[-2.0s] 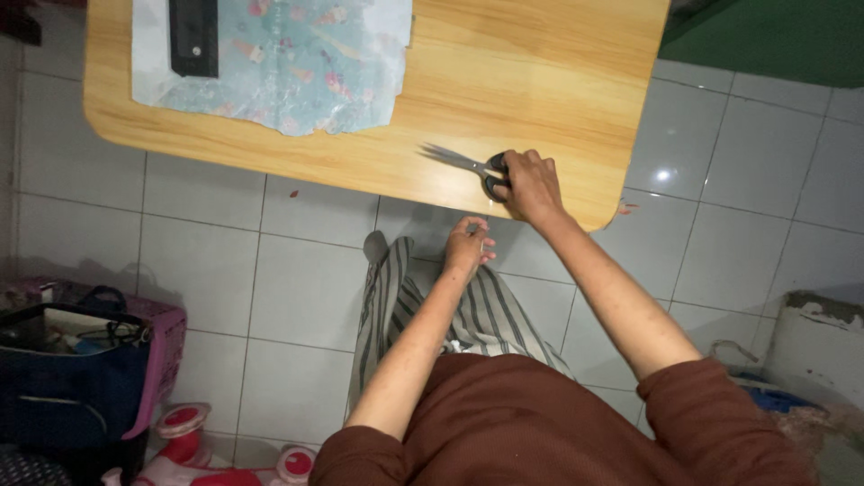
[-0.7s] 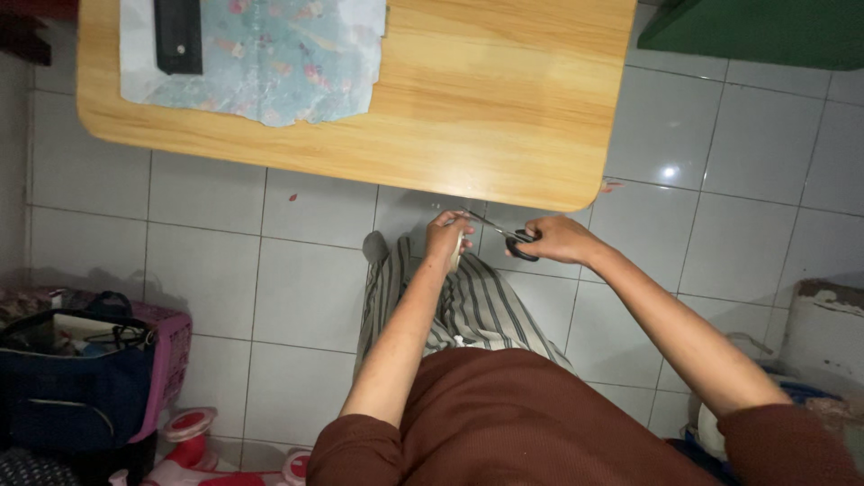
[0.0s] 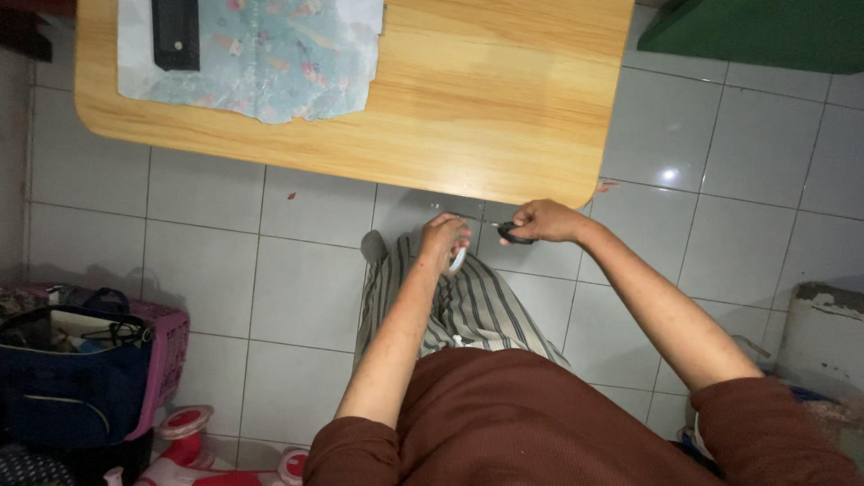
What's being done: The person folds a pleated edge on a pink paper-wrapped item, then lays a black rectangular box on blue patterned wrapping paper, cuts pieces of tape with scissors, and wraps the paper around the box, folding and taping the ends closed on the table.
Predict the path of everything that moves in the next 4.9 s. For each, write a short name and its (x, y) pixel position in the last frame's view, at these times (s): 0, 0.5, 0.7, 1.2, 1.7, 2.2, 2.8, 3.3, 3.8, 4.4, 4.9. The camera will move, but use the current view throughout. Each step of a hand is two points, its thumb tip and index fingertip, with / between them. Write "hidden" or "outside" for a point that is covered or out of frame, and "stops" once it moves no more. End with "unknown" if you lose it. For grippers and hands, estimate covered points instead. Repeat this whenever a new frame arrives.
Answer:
black-handled scissors: (497, 225) (505, 234) (514, 232) (528, 222) (524, 220) (521, 177) (510, 170) (519, 164) (577, 246) (563, 237) (560, 244)
roll of clear tape: (456, 258) (469, 278) (492, 276) (502, 270) (510, 266) (511, 256) (514, 254) (511, 250) (513, 264) (511, 263) (507, 275)
left hand: (468, 211)/(469, 212) (483, 257)/(492, 254) (507, 257)/(513, 255) (512, 266)/(507, 239) (517, 264)/(515, 238) (526, 229)/(523, 226) (523, 224)/(525, 222) (522, 223)/(525, 224) (523, 224)/(524, 223) (524, 225)/(523, 223) (519, 241)/(522, 236)
right hand: (502, 244)/(535, 238) (497, 267)/(513, 255) (508, 263)/(524, 251) (520, 252)/(525, 242) (524, 249)/(531, 228) (533, 201)/(538, 183) (524, 193)/(534, 171) (528, 192)/(542, 167) (587, 275)/(605, 262) (569, 257)/(602, 251) (569, 261)/(598, 254)

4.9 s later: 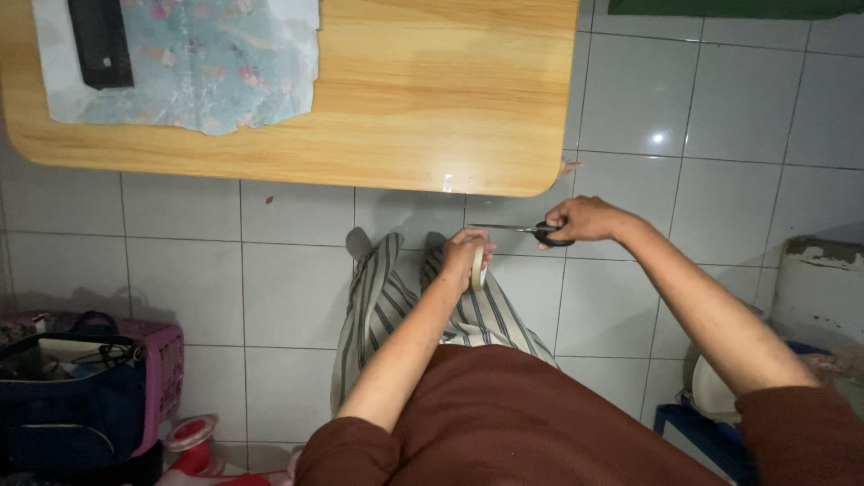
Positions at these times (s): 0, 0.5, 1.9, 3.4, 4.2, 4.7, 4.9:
black-handled scissors: (529, 229) (518, 115) (496, 9) stops
roll of clear tape: (478, 266) (425, 132) outside stops
black rectangular box: (101, 35) (101, 35) (87, 16) (133, 41) (136, 40) stops
blue patterned wrapping paper sheet: (182, 47) (182, 47) (176, 12) (207, 25) (195, 19) (223, 29) (228, 33)
left hand: (488, 230)/(491, 225) (445, 143)/(456, 109) (117, 71)/(93, 38) (125, 65)/(106, 31) (121, 70)/(96, 15) (139, 45)/(153, 26) (140, 52)/(160, 35)
right hand: (540, 246)/(569, 236) (525, 139)/(541, 135) (283, 96)/(275, 76) (140, 83)/(150, 33) (147, 89)/(141, 23) (147, 67)/(149, 22) (134, 69)/(145, 15)

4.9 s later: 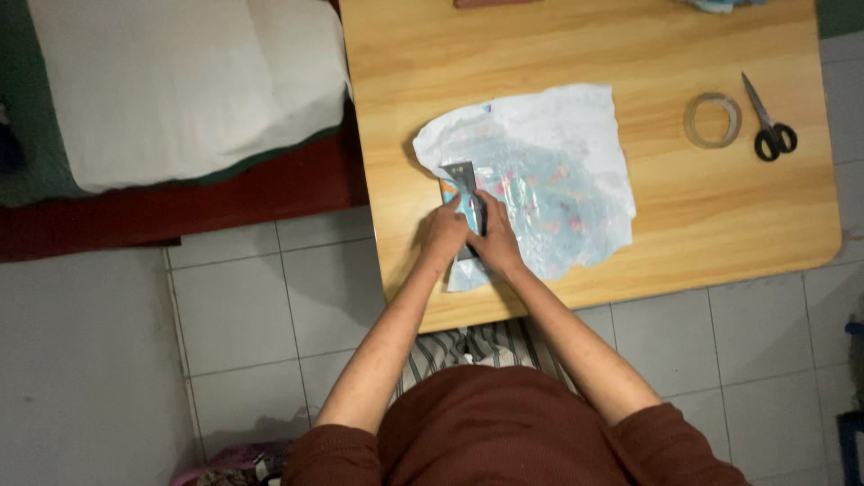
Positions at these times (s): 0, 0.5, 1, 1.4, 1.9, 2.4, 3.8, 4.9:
blue patterned wrapping paper sheet: (529, 185) (531, 186) (531, 188) (534, 187) (532, 184) (529, 181) (537, 190) (556, 195)
left hand: (459, 216)/(458, 197) (406, 144)/(438, 119) (439, 123)/(440, 114) (435, 119)/(441, 116) (471, 208)/(439, 157) (474, 286)/(460, 265) (464, 238)/(448, 226) (526, 248)/(504, 214)
right hand: (464, 232)/(477, 189) (461, 236)/(483, 189) (460, 239)/(482, 189) (460, 238)/(482, 200) (459, 237)/(488, 198) (458, 232)/(467, 205) (476, 240)/(476, 204) (507, 211)/(496, 209)

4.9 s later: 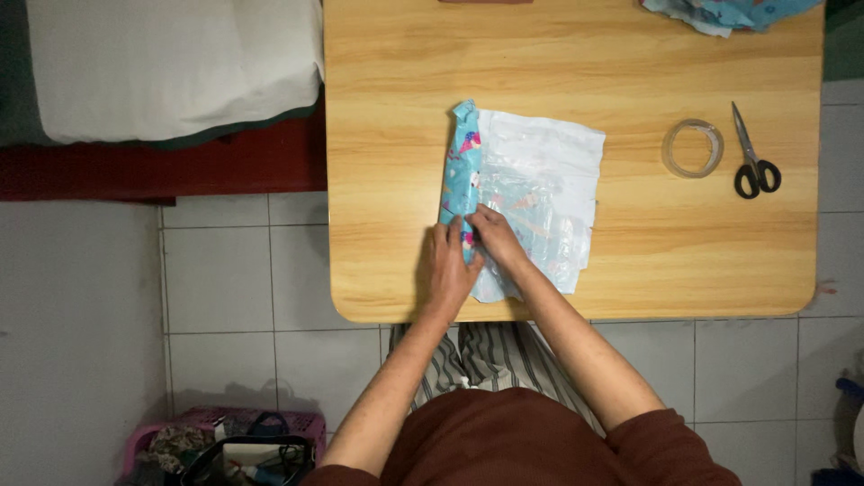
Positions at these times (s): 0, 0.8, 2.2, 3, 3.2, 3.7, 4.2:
blue patterned wrapping paper sheet: (517, 205) (499, 202) (498, 197) stops
left hand: (477, 254)/(458, 217) (405, 233)/(395, 210) (438, 196)/(447, 194) (415, 203)/(424, 203) (401, 200)/(416, 197) (406, 203)/(416, 201) (423, 203)/(438, 198)
right hand: (468, 215)/(459, 211) (454, 224)/(452, 212) (450, 206)/(450, 176) (442, 202)/(445, 186) (436, 205)/(441, 188) (431, 214)/(440, 190) (436, 216)/(448, 196)

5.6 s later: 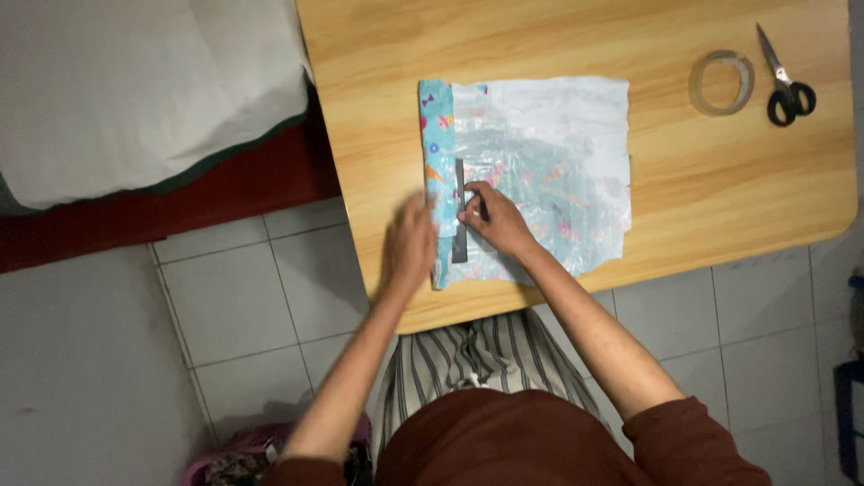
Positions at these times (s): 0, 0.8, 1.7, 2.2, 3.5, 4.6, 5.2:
blue patterned wrapping paper sheet: (527, 180) (528, 180) (569, 181) (576, 180) (568, 176) (560, 169) (550, 171)
left hand: (435, 223)/(432, 195) (457, 227)/(430, 191) (503, 212)/(487, 179) (509, 101)/(516, 94) (494, 97)/(495, 97) (527, 285)/(524, 285) (534, 238)/(531, 212)
right hand: (460, 217)/(468, 190) (468, 211)/(475, 185) (519, 191)/(516, 178) (529, 207)/(528, 192) (512, 207)/(525, 170) (514, 189)/(517, 163) (520, 179)/(521, 171)

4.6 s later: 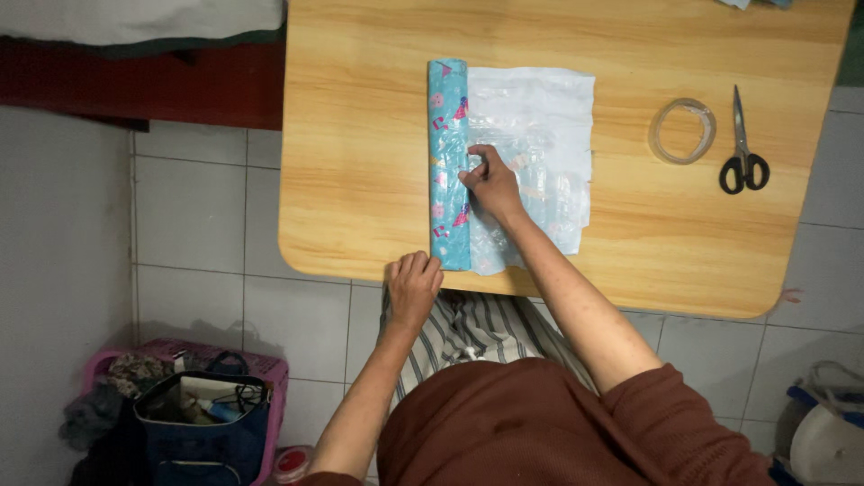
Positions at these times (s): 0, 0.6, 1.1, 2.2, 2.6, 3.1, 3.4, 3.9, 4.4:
blue patterned wrapping paper sheet: (506, 167) (496, 166) (498, 170) (494, 173) (499, 173) (492, 166) (490, 159) stops
left hand: (441, 269)/(437, 268) (461, 226)/(466, 199) (440, 156)/(439, 111) (469, 189)/(455, 130) (480, 194)/(480, 134) (483, 181)/(484, 138) (488, 171)/(482, 131) (462, 114)/(457, 67) (482, 223)/(482, 175)
right hand: (459, 174)/(471, 150) (467, 165)/(472, 158) (460, 207)/(469, 186) (484, 193)/(484, 179) (503, 201)/(510, 185) (506, 197)/(506, 174) (477, 212)/(485, 197) (476, 212)/(486, 199) (493, 209)/(485, 199)

